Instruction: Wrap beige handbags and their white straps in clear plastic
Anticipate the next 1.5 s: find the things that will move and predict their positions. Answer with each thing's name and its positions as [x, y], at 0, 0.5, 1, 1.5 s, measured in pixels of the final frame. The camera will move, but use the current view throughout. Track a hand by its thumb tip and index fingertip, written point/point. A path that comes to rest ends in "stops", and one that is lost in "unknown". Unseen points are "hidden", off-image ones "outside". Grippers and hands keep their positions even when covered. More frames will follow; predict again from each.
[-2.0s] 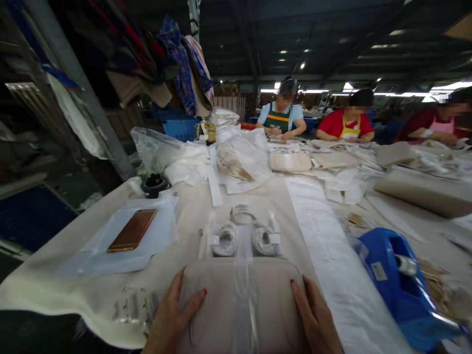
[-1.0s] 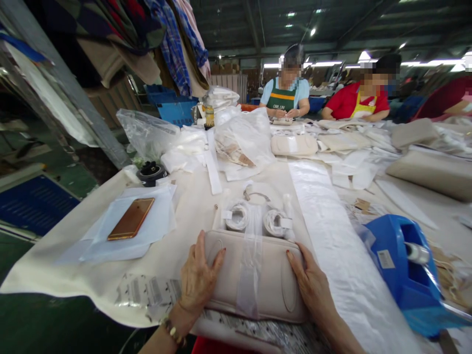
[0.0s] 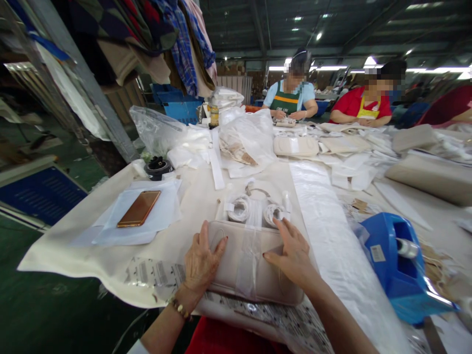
right hand: [270, 252]/[274, 221] [264, 254]/[275, 218] [261, 267]/[272, 221] [270, 258]/[282, 234]

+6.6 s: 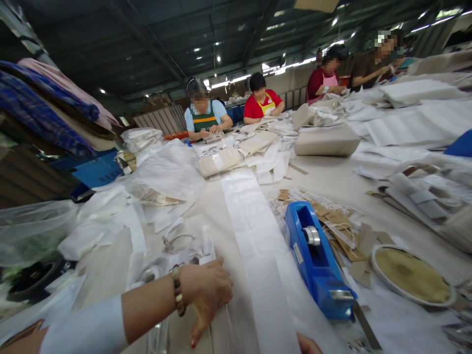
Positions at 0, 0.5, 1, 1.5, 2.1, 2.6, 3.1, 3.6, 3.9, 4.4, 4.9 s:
beige handbag with coiled white straps: hidden hidden hidden outside [146, 353] [147, 349] outside outside outside stops
white foam strip: hidden [237, 314] [217, 320] [211, 337] [201, 331] [200, 327] outside outside [202, 346] [203, 341] [201, 338]

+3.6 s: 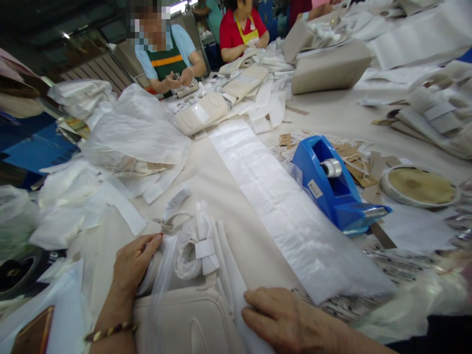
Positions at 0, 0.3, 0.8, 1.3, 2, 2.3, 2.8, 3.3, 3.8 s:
beige handbag with coiled white straps: [181, 325] [180, 326] [178, 328] [179, 329] [182, 327] [186, 321] [161, 342] [163, 334] [182, 332]
white foam strip: [237, 295] [232, 286] [232, 282] [231, 282] [230, 274] hidden hidden hidden hidden
left hand: [159, 239]/[161, 241] [160, 239]/[162, 241] [160, 239]/[161, 241] [158, 240]/[161, 241] [157, 240]/[161, 240] [148, 237]/[153, 231] [227, 263]/[226, 235] [215, 257]/[213, 230] [119, 346]/[119, 326]
right hand: [259, 329]/[249, 332] [248, 334]/[235, 319] [238, 321]/[236, 327] [239, 316]/[231, 322] [221, 336]/[225, 324] [230, 282]/[240, 291] [216, 271]/[206, 254] [196, 279]/[193, 239] [196, 268]/[201, 234]

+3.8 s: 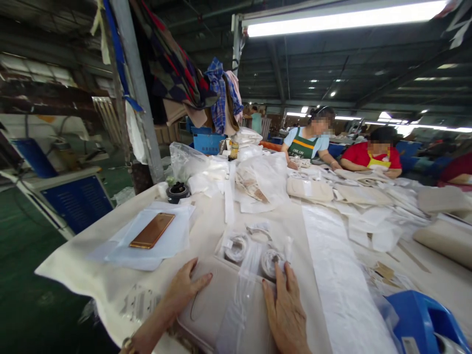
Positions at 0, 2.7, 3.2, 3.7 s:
beige handbag with coiled white straps: [232, 310] hidden [270, 281] [274, 295]
white foam strip: hidden [364, 225] [299, 221] [190, 271]
right hand: [267, 283]/[276, 265] [359, 229]/[354, 224] [297, 263]/[288, 247] [216, 279]/[213, 281]

